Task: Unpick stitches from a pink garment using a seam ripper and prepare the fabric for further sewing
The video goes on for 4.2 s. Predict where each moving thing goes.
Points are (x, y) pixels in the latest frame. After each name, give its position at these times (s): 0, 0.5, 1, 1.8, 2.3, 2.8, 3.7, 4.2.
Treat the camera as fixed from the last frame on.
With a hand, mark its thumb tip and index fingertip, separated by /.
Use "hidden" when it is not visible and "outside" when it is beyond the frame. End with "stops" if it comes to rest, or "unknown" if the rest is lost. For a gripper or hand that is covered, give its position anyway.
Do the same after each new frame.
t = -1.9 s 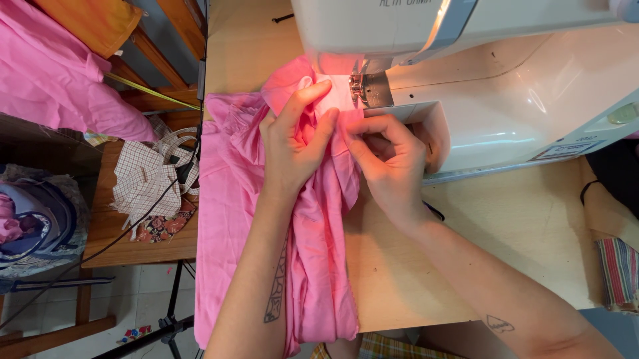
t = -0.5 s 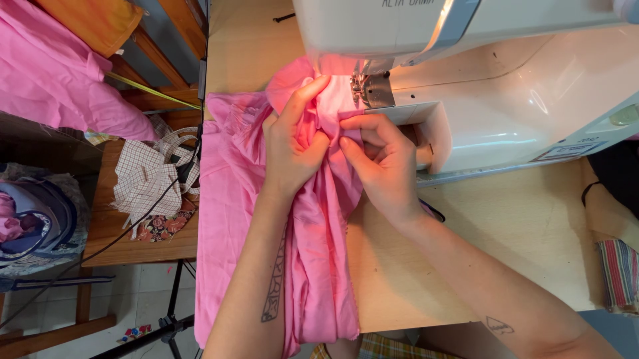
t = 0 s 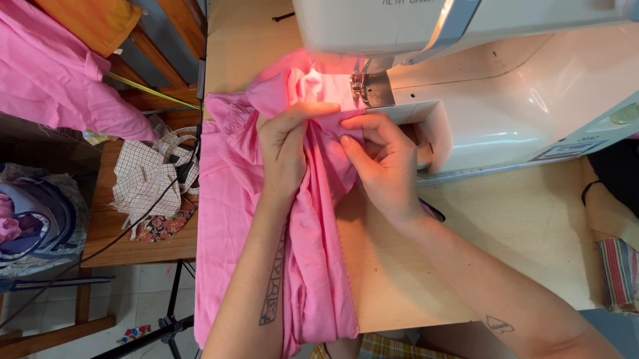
left hand: (306, 122)/(332, 105) (300, 119)/(326, 101) (301, 115)/(327, 97) (297, 108)/(323, 92) (297, 106)/(322, 92) (298, 106)/(322, 90) (298, 106)/(324, 101) (335, 117)/(325, 90)
right hand: (344, 137)/(345, 123) (344, 136)/(345, 124) (347, 137)/(348, 132) (349, 135)/(367, 140) (356, 134)/(374, 140) (361, 134)/(378, 137) (363, 128)/(381, 134) (358, 131)/(377, 135)

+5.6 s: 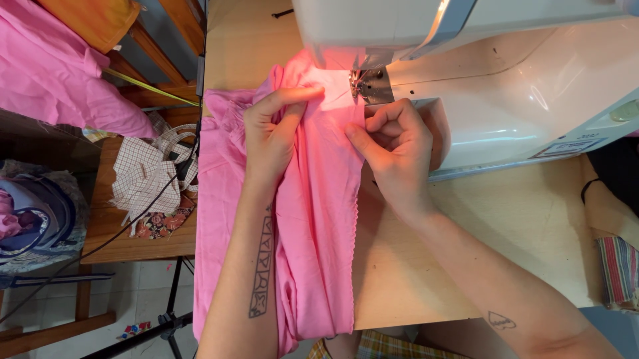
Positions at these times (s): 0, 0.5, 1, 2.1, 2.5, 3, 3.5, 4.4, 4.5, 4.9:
left hand: (308, 96)/(317, 90) (301, 96)/(320, 95) (301, 95)/(321, 92) (337, 138)/(326, 87) (336, 142)/(324, 90) (332, 132)/(320, 87) (329, 123)/(328, 102) (330, 119)/(324, 96) stops

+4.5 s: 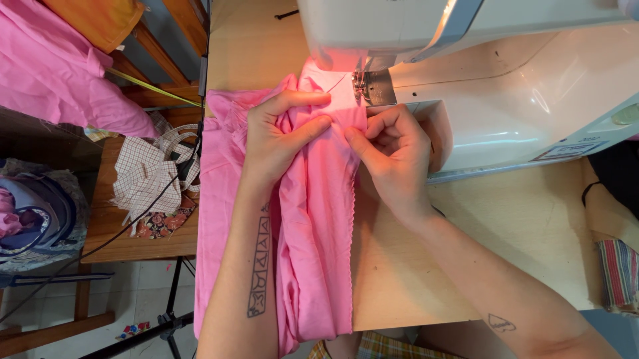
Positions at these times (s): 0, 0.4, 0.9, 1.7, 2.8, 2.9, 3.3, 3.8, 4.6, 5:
left hand: (332, 120)/(326, 97) (333, 121)/(322, 95) (334, 118)/(320, 92) (337, 113)/(319, 91) (331, 101)/(313, 85) (331, 100)/(312, 82) (324, 98)/(312, 87) (318, 95)/(306, 85) (303, 145)/(300, 75) (285, 103)/(289, 51)
right hand: (351, 129)/(373, 136) (351, 127)/(373, 136) (352, 128)/(374, 135) (342, 136)/(370, 133) (344, 134)/(375, 141) (346, 134)/(376, 141) (350, 130)/(386, 142) (346, 143)/(373, 147) (370, 126)/(401, 140) (370, 128)/(397, 142)

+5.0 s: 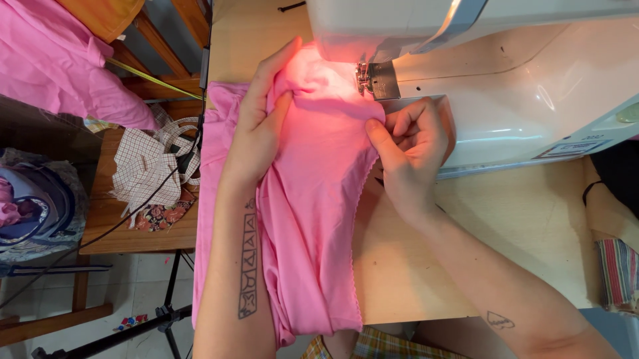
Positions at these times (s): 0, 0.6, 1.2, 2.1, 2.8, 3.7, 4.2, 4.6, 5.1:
pink garment: (292, 197) (290, 201) (292, 199) (295, 199) (298, 199) (297, 199) (294, 196) (298, 197) (306, 202)
left hand: (289, 95)/(294, 42) (314, 100)/(329, 88) (305, 101)/(333, 93) (341, 104)/(336, 83) (340, 109)/(333, 84) (338, 106)/(332, 70) (316, 100)/(308, 51) (318, 103)/(345, 94) (362, 113)/(342, 82)
right hand: (374, 122)/(402, 137) (362, 136)/(381, 142) (361, 137)/(351, 138) (365, 139)/(385, 142) (370, 131)/(371, 129) (371, 123)/(389, 124) (368, 120)/(390, 124) (373, 116)/(389, 124) (373, 117)/(387, 125)

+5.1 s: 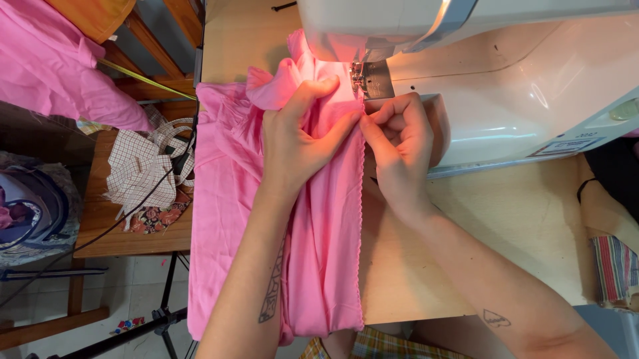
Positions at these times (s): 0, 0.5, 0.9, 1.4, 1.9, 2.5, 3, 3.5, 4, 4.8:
pink garment: (300, 203) (308, 205) (311, 205) (312, 205) (315, 208) (314, 209) (311, 206) (307, 206) (307, 212) (287, 216)
left hand: (355, 113)/(335, 82) (365, 114)/(335, 81) (362, 110)/(333, 73) (358, 109)/(335, 70) (361, 106)/(340, 70) (363, 104)/(338, 74) (359, 104)/(333, 69) (359, 105)/(331, 72) (322, 112)/(314, 117) (327, 124)/(287, 131)
right hand: (366, 117)/(380, 126) (371, 115)/(380, 119) (411, 94)/(425, 104) (622, 82)/(604, 126) outside/(630, 130) outside/(623, 146) (458, 56)/(462, 88) (425, 40)/(414, 61) (428, 29)/(436, 42) (380, 186)/(414, 183)

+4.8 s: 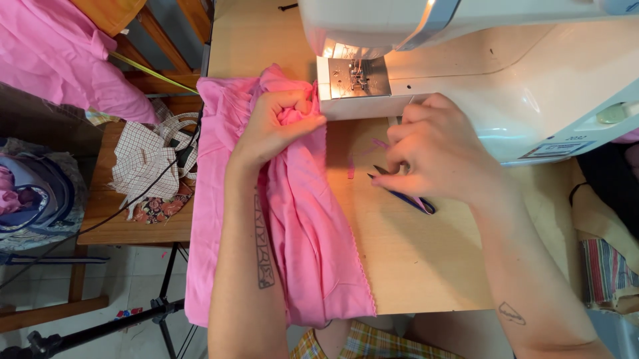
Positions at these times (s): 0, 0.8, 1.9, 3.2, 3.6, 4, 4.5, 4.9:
dark blue thread snips: (405, 194) (370, 141) (396, 132) (360, 156) (361, 157) (363, 159) (374, 138) (369, 171)
left hand: (326, 118)/(288, 123) (323, 130)/(304, 131) (362, 149)/(363, 149) (344, 158)/(342, 161) (349, 160)/(341, 168) (350, 162)/(342, 170) (338, 149)/(338, 143) (326, 138)/(319, 126)
right hand: (375, 180)/(408, 177) (369, 150)/(380, 154) (359, 134)/(360, 136) (355, 153)/(359, 161) (355, 151)/(360, 165) (356, 156)/(362, 169) (364, 138)/(374, 133) (367, 173)/(379, 175)

